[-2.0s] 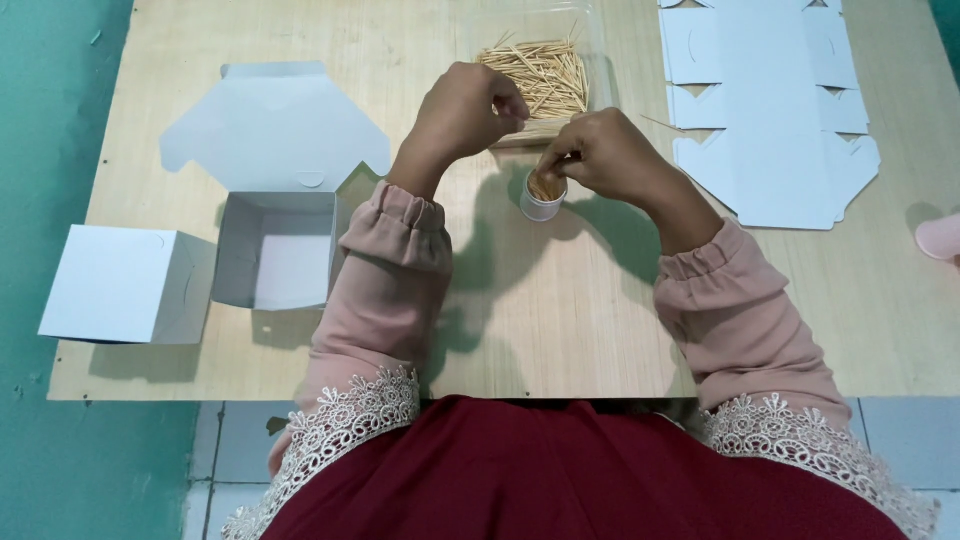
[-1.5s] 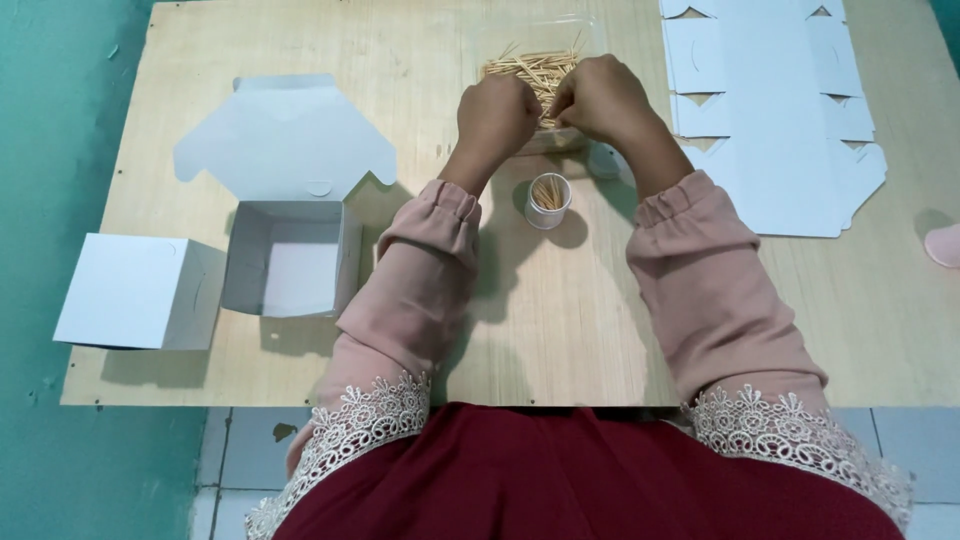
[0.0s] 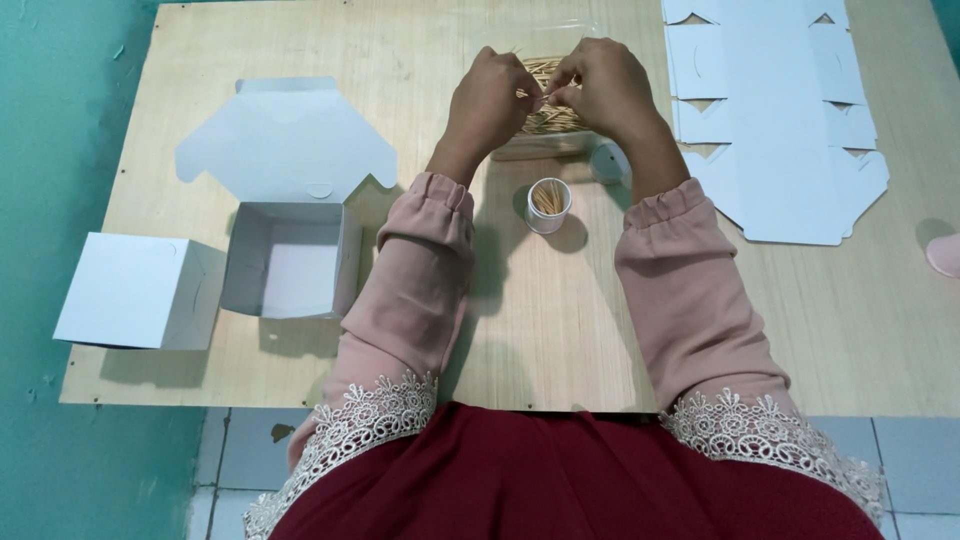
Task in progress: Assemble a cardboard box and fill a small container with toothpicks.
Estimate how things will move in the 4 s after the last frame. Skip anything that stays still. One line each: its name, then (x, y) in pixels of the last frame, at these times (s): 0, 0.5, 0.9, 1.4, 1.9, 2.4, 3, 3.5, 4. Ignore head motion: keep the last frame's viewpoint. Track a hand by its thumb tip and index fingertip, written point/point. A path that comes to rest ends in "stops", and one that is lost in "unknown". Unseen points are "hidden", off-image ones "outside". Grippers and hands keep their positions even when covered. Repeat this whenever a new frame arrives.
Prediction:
small bunch of toothpicks: (543, 96) (548, 77) (560, 70) (561, 56) (557, 61) (556, 93) (549, 155) (545, 190) (540, 211)
left hand: (533, 100)/(537, 102) (551, 87)/(546, 92) (559, 79)/(556, 85) (559, 65)/(557, 69) (564, 64)/(563, 59) (566, 78)/(524, 47) (563, 138)/(526, 100) (550, 200)/(541, 157) (525, 222)/(528, 172)
right hand: (551, 96)/(551, 91) (553, 75)/(547, 66) (568, 47)/(565, 23) (575, 13)/(562, 1) (552, 40)/(556, 29) (550, 60)/(560, 47) (543, 124)/(549, 113) (550, 183)/(547, 167) (547, 210)/(541, 203)

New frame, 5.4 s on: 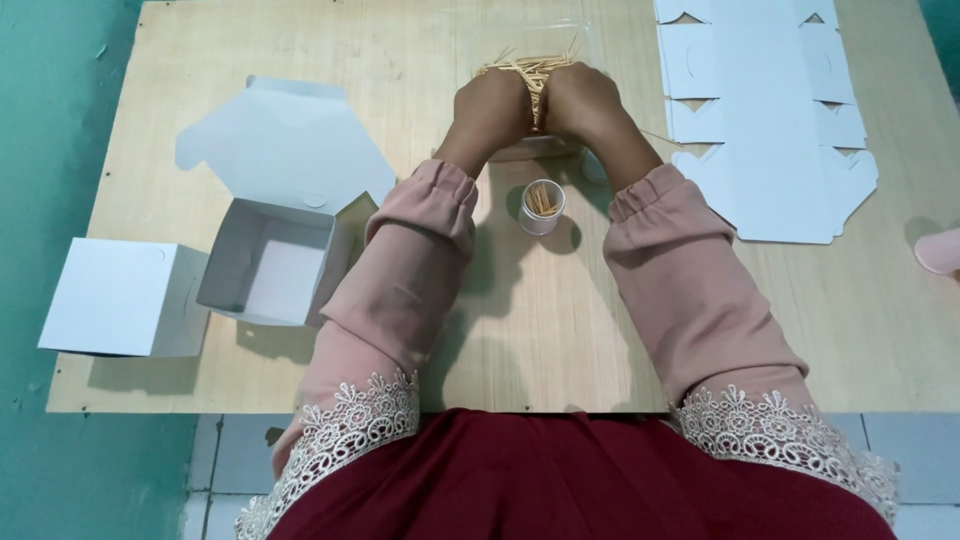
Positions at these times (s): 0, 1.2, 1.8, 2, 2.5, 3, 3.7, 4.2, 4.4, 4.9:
small bunch of toothpicks: hidden (557, 77) (550, 98) (543, 108) (543, 187) (544, 202) hidden hidden hidden hidden
left hand: (513, 111)/(514, 115) (560, 105)/(554, 96) (557, 106)/(552, 98) (553, 118)/(548, 109) (549, 189)/(540, 178) (528, 205)/(530, 201) (514, 119)/(523, 121) (520, 107)/(523, 108) (525, 109)/(521, 113) (516, 109)/(519, 117)
right hand: (550, 127)/(541, 126) (552, 73)/(549, 72) (551, 73)/(549, 65) (542, 92)/(548, 84) (546, 172)/(546, 166) (551, 194)/(545, 189) (552, 117)/(553, 106) (555, 110)/(554, 108) (551, 118)/(555, 115) (550, 114)/(540, 112)

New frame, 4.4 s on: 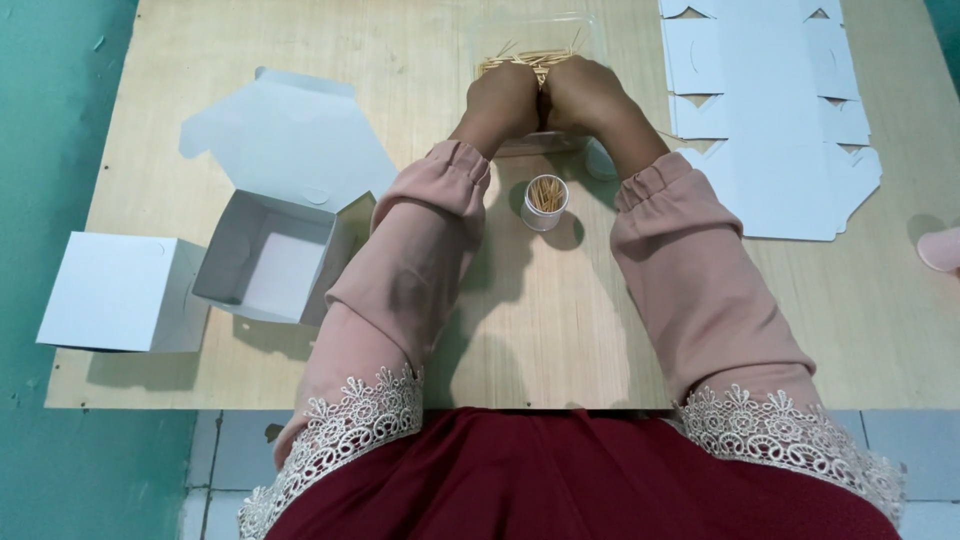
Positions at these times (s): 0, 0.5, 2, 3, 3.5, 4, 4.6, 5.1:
small bunch of toothpicks: hidden hidden (553, 48) (560, 72) (560, 71) (557, 114) (545, 196) (543, 202)
left hand: (529, 108)/(525, 113) (520, 109)/(522, 117) (557, 88)/(554, 82) (565, 84)/(568, 95) (568, 83)/(565, 108) (569, 113)/(566, 127) (548, 203)/(543, 192) (536, 192)/(545, 174)
right hand: (555, 118)/(559, 115) (555, 115)/(545, 113) (542, 61)/(548, 56) (570, 36)/(569, 9) (565, 41)/(557, 26) (560, 86)/(556, 73) (546, 185)/(545, 181) (546, 193)/(550, 190)

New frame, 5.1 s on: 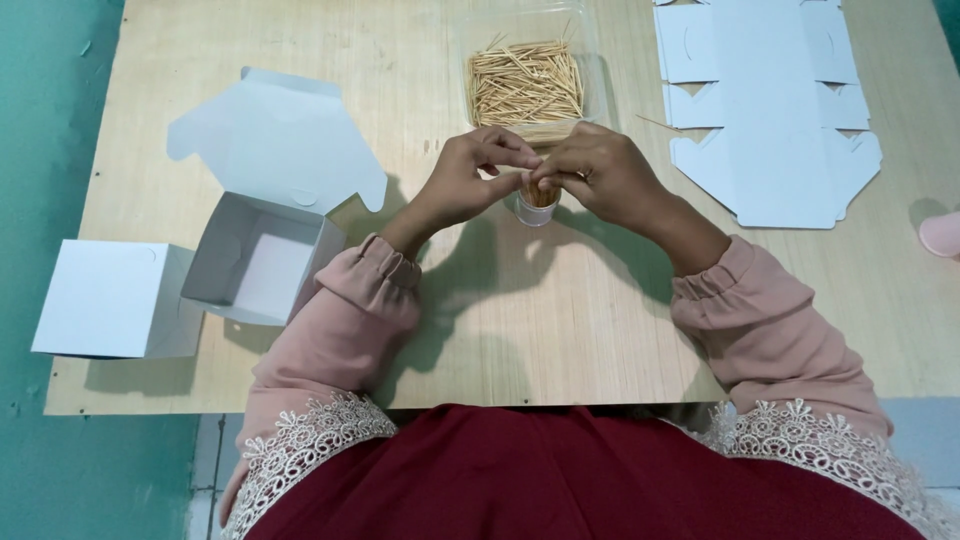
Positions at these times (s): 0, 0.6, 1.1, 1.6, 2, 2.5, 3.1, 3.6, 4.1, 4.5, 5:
small bunch of toothpicks: hidden hidden hidden hidden (534, 80) (527, 54) (529, 64) (532, 72) (533, 78) (533, 93) (548, 158)
left hand: (530, 181)/(538, 162) (530, 103)/(534, 80) (513, 95)/(515, 97) (523, 106)/(534, 78) (506, 54)/(496, 14) (536, 71)/(522, 32) (538, 74)/outside (543, 79)/(513, 5) (546, 76)/outside (543, 87)/outside (555, 164)/(570, 71)
right hand: (540, 181)/(544, 178) (538, 105)/(539, 97) (553, 98)/(550, 101) (547, 111)/(536, 107) (530, 85)/(532, 90) (520, 51)/(525, 50) (528, 57)/(533, 62) (530, 39)/(534, 28) (533, 50)/(530, 2) (531, 59)/(531, 48) (549, 135)/(556, 125)

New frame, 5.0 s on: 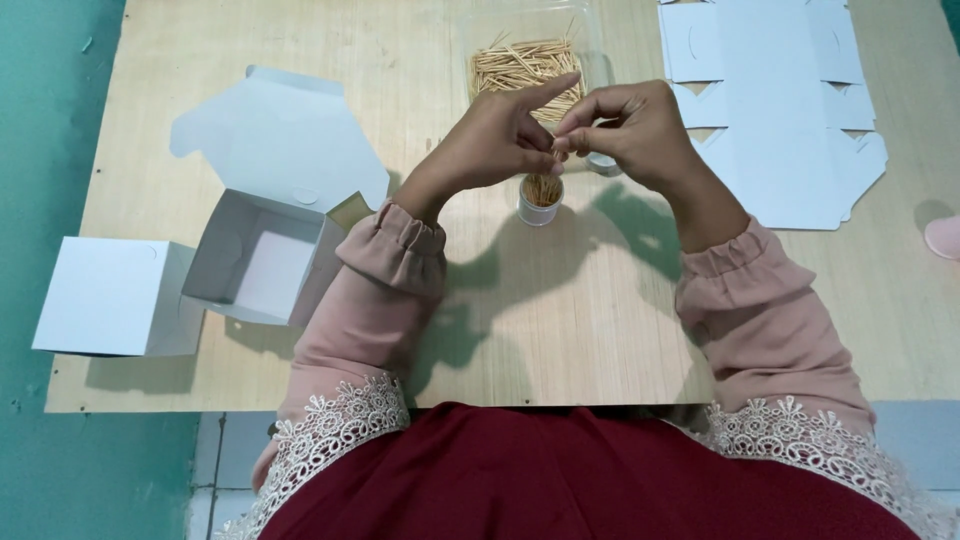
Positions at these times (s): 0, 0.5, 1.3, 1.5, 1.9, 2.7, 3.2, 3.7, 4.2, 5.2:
small bunch of toothpicks: (552, 165) (542, 193) hidden hidden hidden hidden hidden hidden hidden hidden
small bunch of toothpicks: hidden hidden hidden hidden hidden (541, 67) (545, 64) (547, 66) (550, 133) (544, 180)
left hand: (560, 171)/(575, 77) (526, 151)/(558, 91) (507, 91)/(506, 97) (523, 100)/(522, 101) (532, 102)/(518, 103) (550, 77)/(544, 78) (552, 81)/(549, 80) (554, 82)/(547, 82) (556, 143)/(554, 133) (520, 191)/(525, 179)
right hand: (554, 141)/(561, 132) (543, 181)/(533, 177) (550, 110)/(539, 107) (557, 101)/(559, 101) (558, 104)/(550, 109) (538, 49)/(542, 45) (545, 30)/(544, 23) (555, 54)/(551, 34) (552, 111)/(560, 97) (548, 171)/(551, 162)

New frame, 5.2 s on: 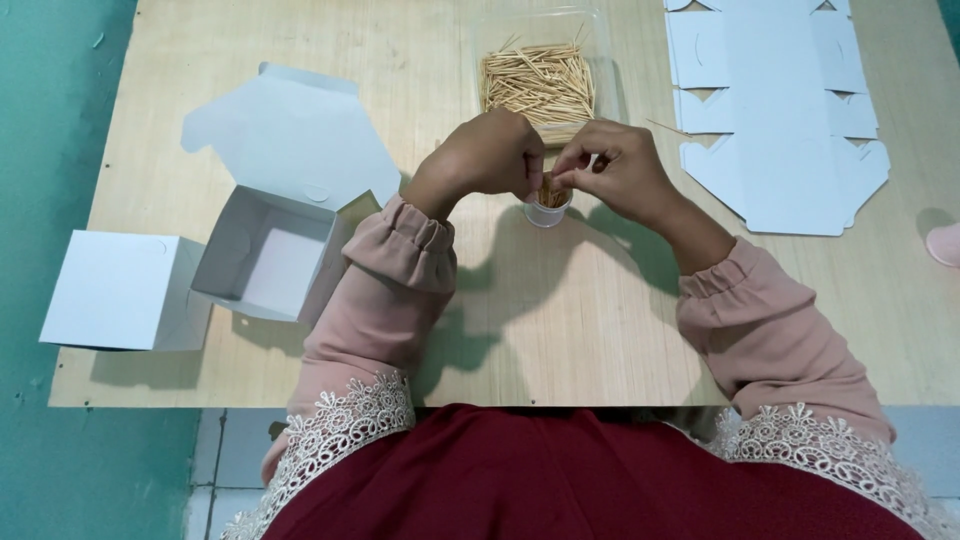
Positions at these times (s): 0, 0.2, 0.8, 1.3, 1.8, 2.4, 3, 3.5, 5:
small bunch of toothpicks: hidden hidden hidden hidden (560, 63) (550, 61) (552, 57) (554, 88) hidden
left hand: (525, 197)/(530, 185) (528, 125)/(534, 130) (532, 107)/(525, 107) (540, 110)/(522, 111) (527, 40)/(531, 32) (552, 66)/outside (563, 70)/(563, 66) (563, 97)/(561, 91) (517, 90)/(517, 100)
right hand: (553, 178)/(557, 169) (555, 123)/(562, 117) (566, 113)/(557, 119) (555, 114)/(549, 114) (545, 77)/(546, 75) (545, 50)/(547, 47) (557, 28)/(559, 4) (550, 64)/(560, 57) (556, 106)/(547, 103)

